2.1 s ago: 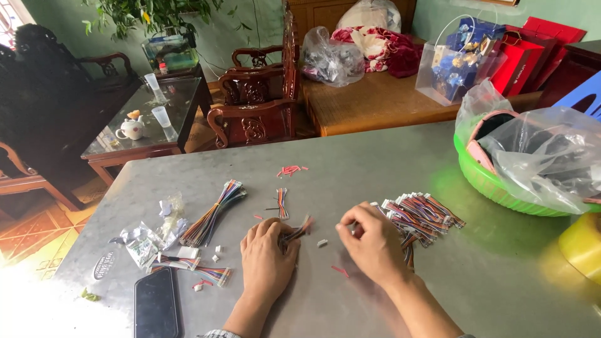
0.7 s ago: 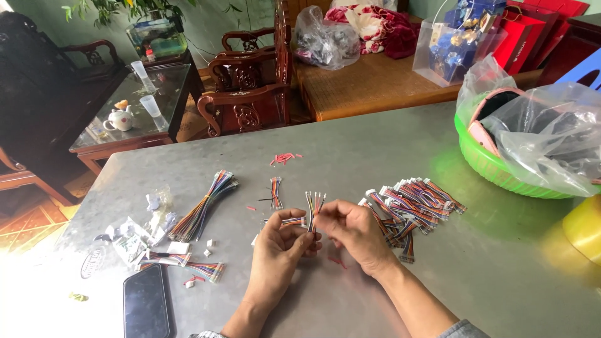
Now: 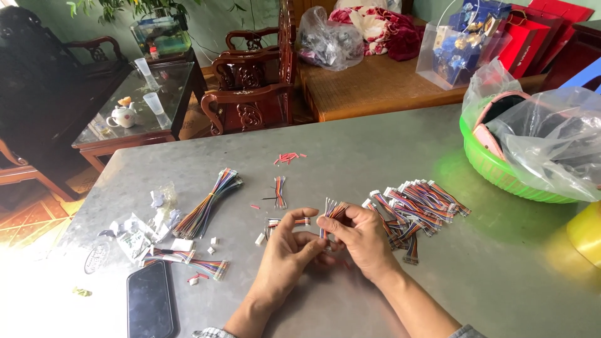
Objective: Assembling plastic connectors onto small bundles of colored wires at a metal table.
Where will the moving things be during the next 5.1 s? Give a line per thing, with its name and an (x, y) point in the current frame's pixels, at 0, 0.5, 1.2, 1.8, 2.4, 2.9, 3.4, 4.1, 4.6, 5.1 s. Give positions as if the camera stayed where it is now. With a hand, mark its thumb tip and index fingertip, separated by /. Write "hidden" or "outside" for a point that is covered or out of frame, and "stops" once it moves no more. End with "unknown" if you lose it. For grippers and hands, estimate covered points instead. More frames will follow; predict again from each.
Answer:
short colored wire bundle: (330, 220) (334, 216) (331, 214) (330, 217) (332, 219) (331, 220) (321, 229) (320, 224) (328, 219) (329, 221)
left hand: (324, 239)/(317, 215) (295, 227)/(304, 227) (315, 232)/(318, 229) (308, 226)/(309, 220) (304, 222)/(311, 213) (305, 223)/(311, 212) (304, 225)/(310, 219) (308, 222)/(311, 228) (312, 229)/(316, 223) (311, 234)/(315, 217)
right hand: (319, 220)/(327, 231) (327, 208)/(332, 212) (324, 221)/(331, 222) (322, 228)/(326, 226) (319, 229)/(324, 230) (320, 229)/(325, 231) (314, 236)/(318, 238) (315, 230)/(320, 233) (321, 228)/(331, 227) (323, 232)/(330, 230)

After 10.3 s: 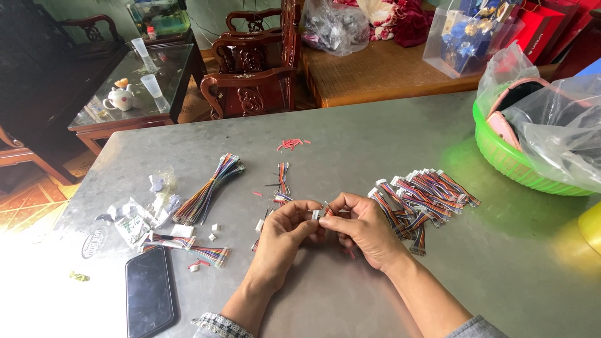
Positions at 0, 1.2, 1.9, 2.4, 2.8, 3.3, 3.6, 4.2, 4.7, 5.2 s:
short colored wire bundle: (330, 214) (332, 214) (332, 218) (332, 218) (331, 218) (331, 219) (340, 227) (341, 230) (336, 228) (333, 222)

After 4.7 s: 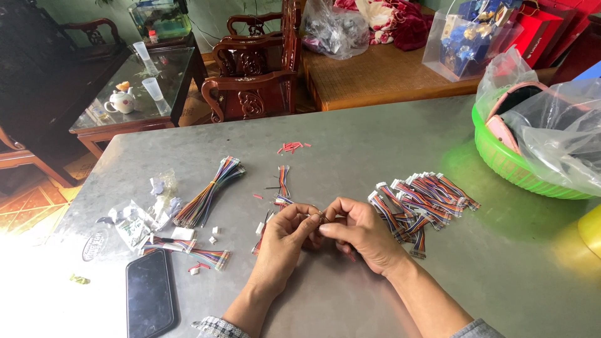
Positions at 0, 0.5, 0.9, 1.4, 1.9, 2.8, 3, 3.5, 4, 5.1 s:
short colored wire bundle: (336, 231) (333, 225) (331, 223) (331, 223) (329, 224) (329, 226) (329, 226) (329, 225) (370, 215) (378, 218)
white plastic connector: (317, 219) (319, 219) (319, 219) (319, 220) (318, 218) (318, 219) (319, 219) (320, 220) (360, 217) (363, 218)
short colored wire bundle: (284, 181) (284, 181) (284, 181) (284, 181) (284, 181) (284, 181) (284, 181) (284, 181) (284, 181) (312, 201)
short colored wire bundle: (285, 202) (285, 202) (285, 202) (285, 202) (285, 202) (285, 202) (285, 202) (285, 202) (285, 202) (327, 229)
short colored wire bundle: hidden hidden hidden hidden hidden hidden hidden hidden (279, 218) (288, 231)
left hand: (318, 216)/(321, 222) (317, 219)/(327, 215) (315, 220)/(327, 211) (316, 220)/(326, 213) (315, 219)/(319, 214) (314, 220)/(321, 214) (315, 220)/(321, 216) (315, 221)/(322, 216) (290, 218)/(281, 189) (264, 199)/(274, 208)
right hand: (321, 228)/(329, 226) (329, 222)/(337, 223) (328, 225)/(339, 226) (325, 222)/(334, 219) (328, 226)/(337, 227) (329, 228)/(338, 229) (329, 228)/(338, 229) (324, 222)/(333, 224) (370, 207)/(376, 212) (319, 231)/(327, 232)

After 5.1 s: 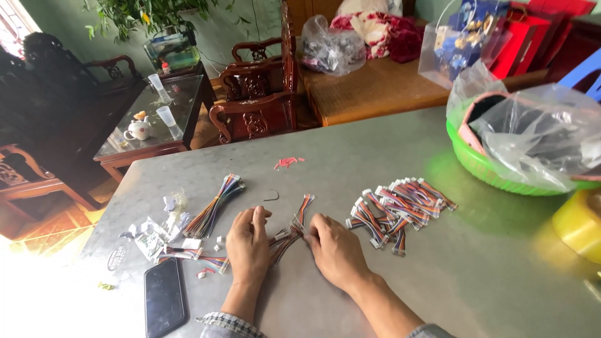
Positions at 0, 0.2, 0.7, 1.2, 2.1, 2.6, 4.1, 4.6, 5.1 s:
short colored wire bundle: (300, 230) (307, 227) (319, 216) (310, 215) (294, 214) (294, 220) (295, 227) (286, 220) (308, 225)
short colored wire bundle: (281, 238) (281, 238) (315, 238) (302, 249) stops
white plastic connector: (246, 231) (246, 231) (246, 231) (246, 231) (246, 231) (246, 231) (246, 231) (253, 232) (259, 233)
left hand: (258, 209)/(269, 218) (266, 219)/(267, 226) (290, 236)/(289, 231) (302, 244)/(306, 231) (306, 234)/(307, 233) (307, 232)/(311, 243) (312, 247)/(313, 259) (307, 236)/(310, 252) (267, 231)/(271, 220)
right hand: (310, 237)/(316, 237) (311, 232)/(314, 231) (319, 220)/(319, 209) (310, 222)/(311, 220) (301, 225)/(306, 223) (304, 230)/(305, 231) (314, 215)/(326, 225) (310, 214)/(309, 216) (313, 216)/(317, 219)

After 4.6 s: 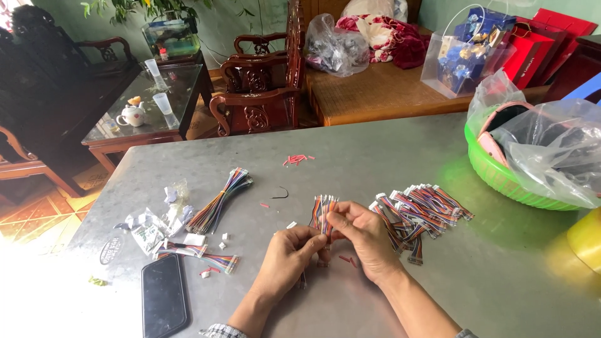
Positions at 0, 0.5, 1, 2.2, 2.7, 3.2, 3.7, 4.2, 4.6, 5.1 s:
short colored wire bundle: (327, 220) (340, 227) (342, 216) (324, 227) (323, 228) (321, 226) (331, 223) (329, 225) (322, 233) (322, 227)
white plastic connector: (277, 233) (274, 232) (277, 227) (309, 222) (314, 225) (315, 228) (315, 227) (315, 228) (309, 227) (314, 228)
left hand: (324, 238)/(328, 255) (277, 230)/(281, 218) (282, 223)/(281, 222) (308, 224)/(313, 216) (309, 228)/(318, 219) (313, 224)/(315, 230) (315, 234)/(321, 220) (315, 236)/(323, 220) (306, 237)/(317, 220) (313, 225)/(315, 230)
right hand: (329, 214)/(326, 217) (330, 216)/(334, 220) (332, 222)/(335, 223) (320, 233)/(323, 235) (318, 236)/(322, 236) (318, 232)/(322, 234) (326, 234)/(329, 233) (324, 235)/(335, 236) (317, 239)/(319, 238) (319, 231)/(326, 234)

